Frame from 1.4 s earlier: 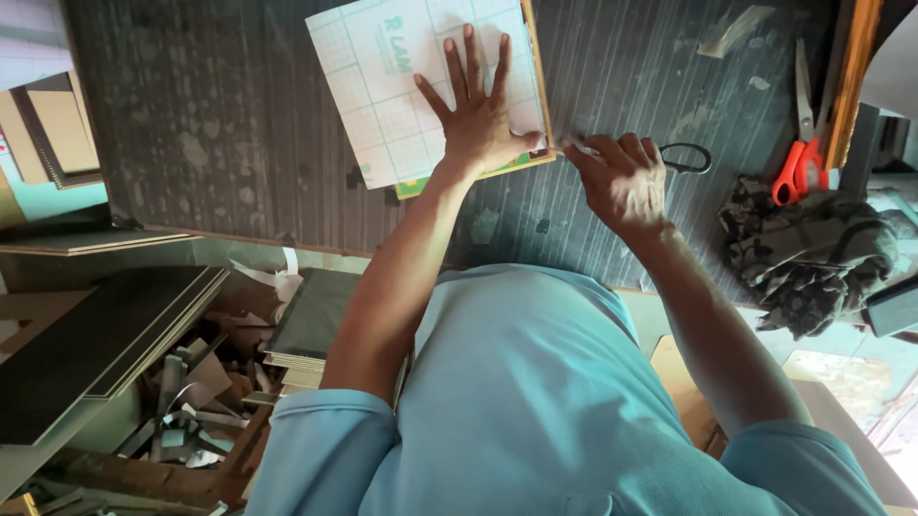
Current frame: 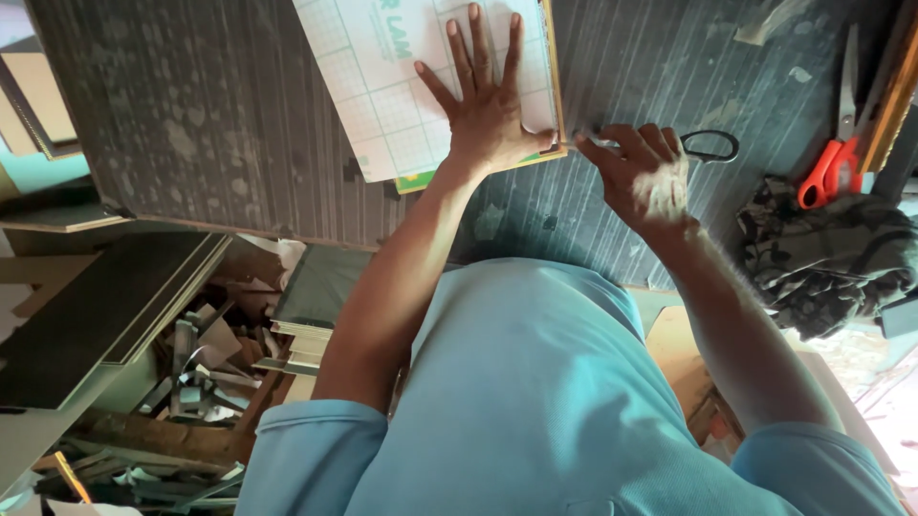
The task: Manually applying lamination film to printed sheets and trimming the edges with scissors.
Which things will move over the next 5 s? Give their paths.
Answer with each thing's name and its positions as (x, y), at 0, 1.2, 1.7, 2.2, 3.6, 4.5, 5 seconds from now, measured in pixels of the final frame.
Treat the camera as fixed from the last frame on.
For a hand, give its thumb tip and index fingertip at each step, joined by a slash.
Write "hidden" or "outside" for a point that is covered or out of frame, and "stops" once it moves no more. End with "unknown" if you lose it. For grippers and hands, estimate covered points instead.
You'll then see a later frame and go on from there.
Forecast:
single scissor blade with black handle: (653, 142) (668, 163) (657, 171) (657, 167) outside (672, 176) (695, 176)
white grid-backed lamination sheet: (427, 69) (445, 78) (441, 78) (443, 72) (461, 65) (470, 79) (461, 70)
colourful printed board with black back: (456, 83) (474, 88) (470, 87) (473, 83) hidden (500, 93) (500, 93)
left hand: (561, 143)/(511, 23) (564, 155)/(553, 145) (561, 154)/(556, 148) (562, 153)/(555, 148) (546, 103)/(538, 14) outside outside
right hand: (608, 156)/(580, 141) (615, 164)/(602, 153) (604, 165)/(594, 152) (602, 159)/(589, 142) outside (589, 167)/(621, 148) (562, 150)/(567, 104)

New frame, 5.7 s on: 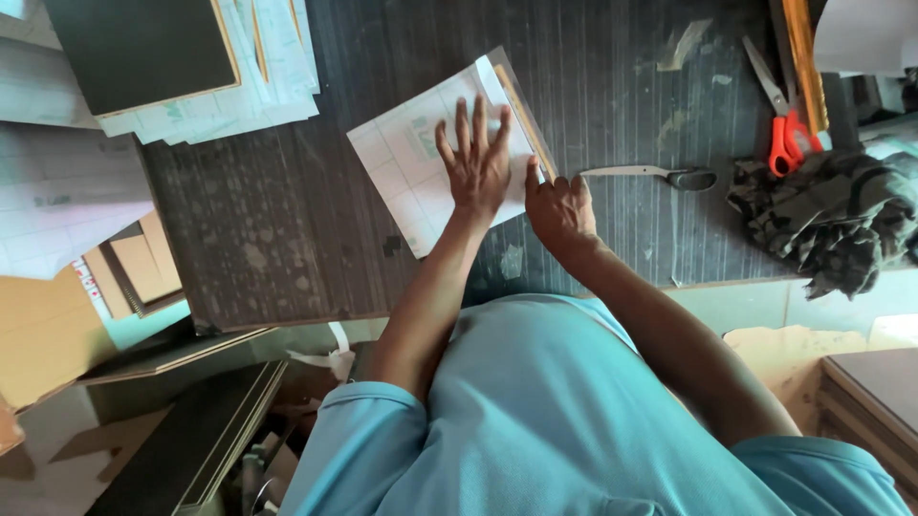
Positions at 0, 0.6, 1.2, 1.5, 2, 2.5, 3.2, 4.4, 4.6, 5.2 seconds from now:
white grid-backed lamination sheet: (449, 155) (465, 156) (403, 295) (419, 214) (467, 173) (467, 165) (462, 162) (464, 156) (459, 157) (452, 170)
left hand: (502, 145)/(507, 105) (499, 125)/(491, 80) (401, 292)/(389, 281) (428, 128)/(413, 120) (496, 86)/(483, 81) (496, 79)/(484, 79) (492, 82)/(480, 74) (486, 96)/(500, 66) (480, 99)/(480, 57) (411, 223)/(409, 222)
right hand: (544, 200)/(535, 160) (562, 207)/(560, 208) (477, 274)/(490, 235) (517, 237)/(524, 236) (558, 197)/(557, 207) (561, 190)/(561, 204) (558, 214)/(557, 173) (561, 216)/(557, 178) (561, 218)/(554, 182) (559, 213)/(549, 189)

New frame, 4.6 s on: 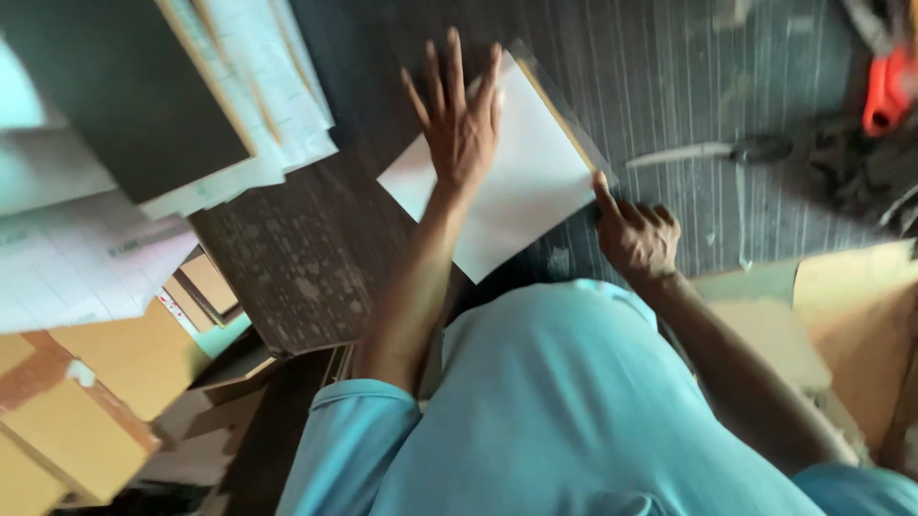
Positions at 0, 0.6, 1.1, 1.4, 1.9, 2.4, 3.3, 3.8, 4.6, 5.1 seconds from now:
single scissor blade with black handle: (713, 149) (713, 149) (713, 149) (713, 149) (713, 149) (713, 149) (713, 149) (713, 149) (654, 186) (685, 184)
white grid-backed lamination sheet: (488, 165) (482, 175) (355, 154) (203, 148) hidden hidden hidden hidden hidden hidden
colourful printed board with black back: (502, 155) (498, 163) (405, 102) (95, 122) (149, 181) stops
white grid-backed lamination sheet: hidden hidden hidden hidden hidden hidden outside outside (488, 195) (490, 192)
colourful printed board with black back: hidden hidden hidden hidden hidden outside outside outside (492, 202) (508, 197)
left hand: (501, 94)/(494, 53) (448, 236)/(447, 231) (326, 258)/(302, 240) (97, 192)/(83, 170) (193, 202)/(180, 173) (481, 203)/(485, 178) outside outside (451, 269)/(455, 259) (451, 283)/(452, 256)
right hand: (610, 211)/(598, 176) (607, 206)/(592, 180) (614, 217)/(621, 200) (635, 214)/(640, 234) (727, 247)/(678, 272) outside outside outside (672, 185)/(667, 168) (687, 195)/(682, 179)

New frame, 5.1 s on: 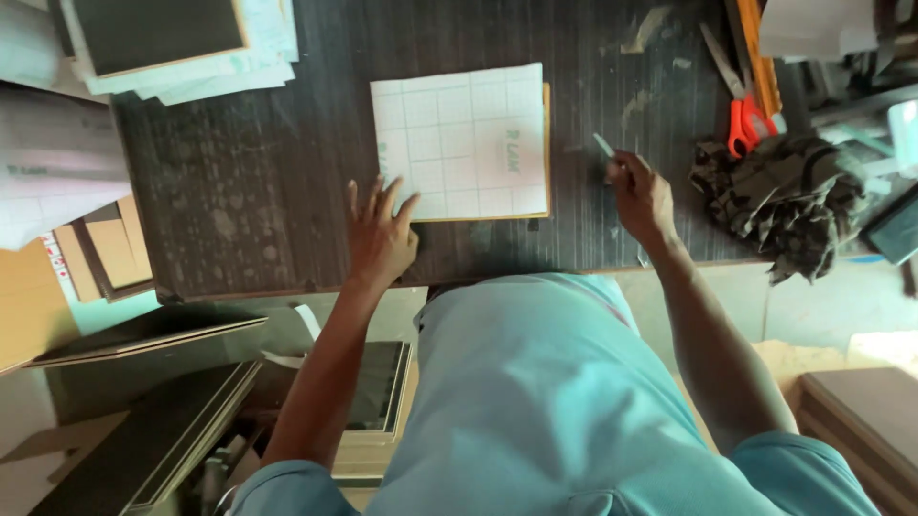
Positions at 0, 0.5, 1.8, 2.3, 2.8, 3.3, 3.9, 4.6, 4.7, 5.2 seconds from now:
single scissor blade with black handle: (617, 165) (630, 191) (615, 189) (615, 190) (615, 195) (616, 200) (618, 199) (620, 113) (621, 111) (617, 88)
white grid-backed lamination sheet: (459, 142) (451, 129) (447, 126) (453, 121) (457, 121) (457, 124) (458, 120) (470, 130) (468, 128) (465, 135)
left hand: (409, 227)/(415, 197) (534, 182)/(509, 114) (536, 196)/(508, 95) (534, 193)/(516, 100) (536, 194)/(531, 186) (539, 197)/(534, 188) (537, 198)/(535, 189) (540, 199)/(540, 187) (533, 181)/(533, 146) (531, 149)/(526, 100)
right hand: (618, 170)/(615, 157) (586, 198)/(571, 182) (583, 199)/(562, 190) (584, 199)/(564, 185) (581, 201)/(568, 189) (578, 200)/(563, 189) (564, 186)/(557, 177) (559, 88)/(559, 76) (559, 89)/(558, 77) (548, 68)/(553, 70)

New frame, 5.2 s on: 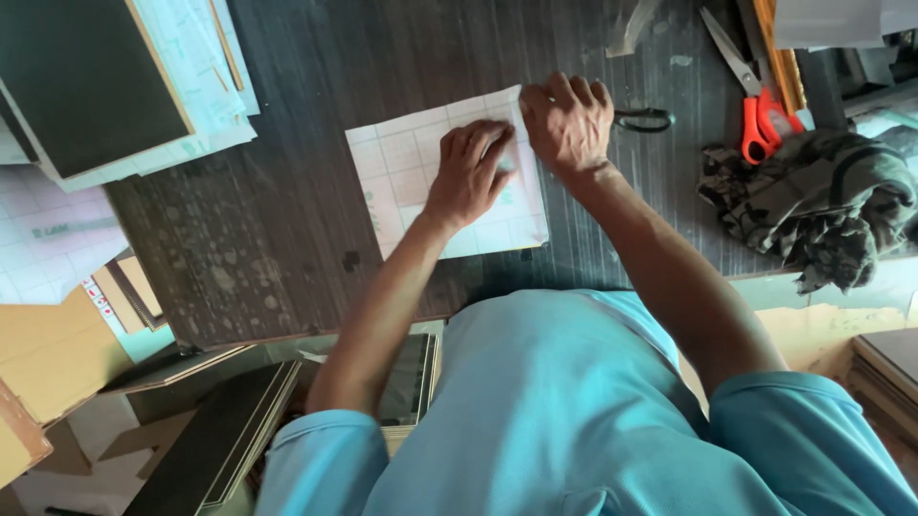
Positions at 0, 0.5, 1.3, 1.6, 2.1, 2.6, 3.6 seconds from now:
single scissor blade with black handle: (605, 113) (615, 249) (640, 191) stops
white grid-backed lamination sheet: (449, 175) (436, 184) (434, 187) (434, 191) (430, 179) (443, 186) (456, 213)
left hand: (520, 180)/(510, 131) (511, 119)/(496, 119) (503, 107)/(496, 114) (500, 115)/(495, 112) (503, 171)/(508, 130) (501, 161)/(506, 121) (517, 146)/(508, 138)
right hand: (528, 101)/(534, 101) (543, 250)/(551, 247) (523, 240)/(522, 201) (520, 237)/(517, 196) (514, 234)/(520, 192) (524, 250)/(528, 244) (534, 265)/(534, 275)

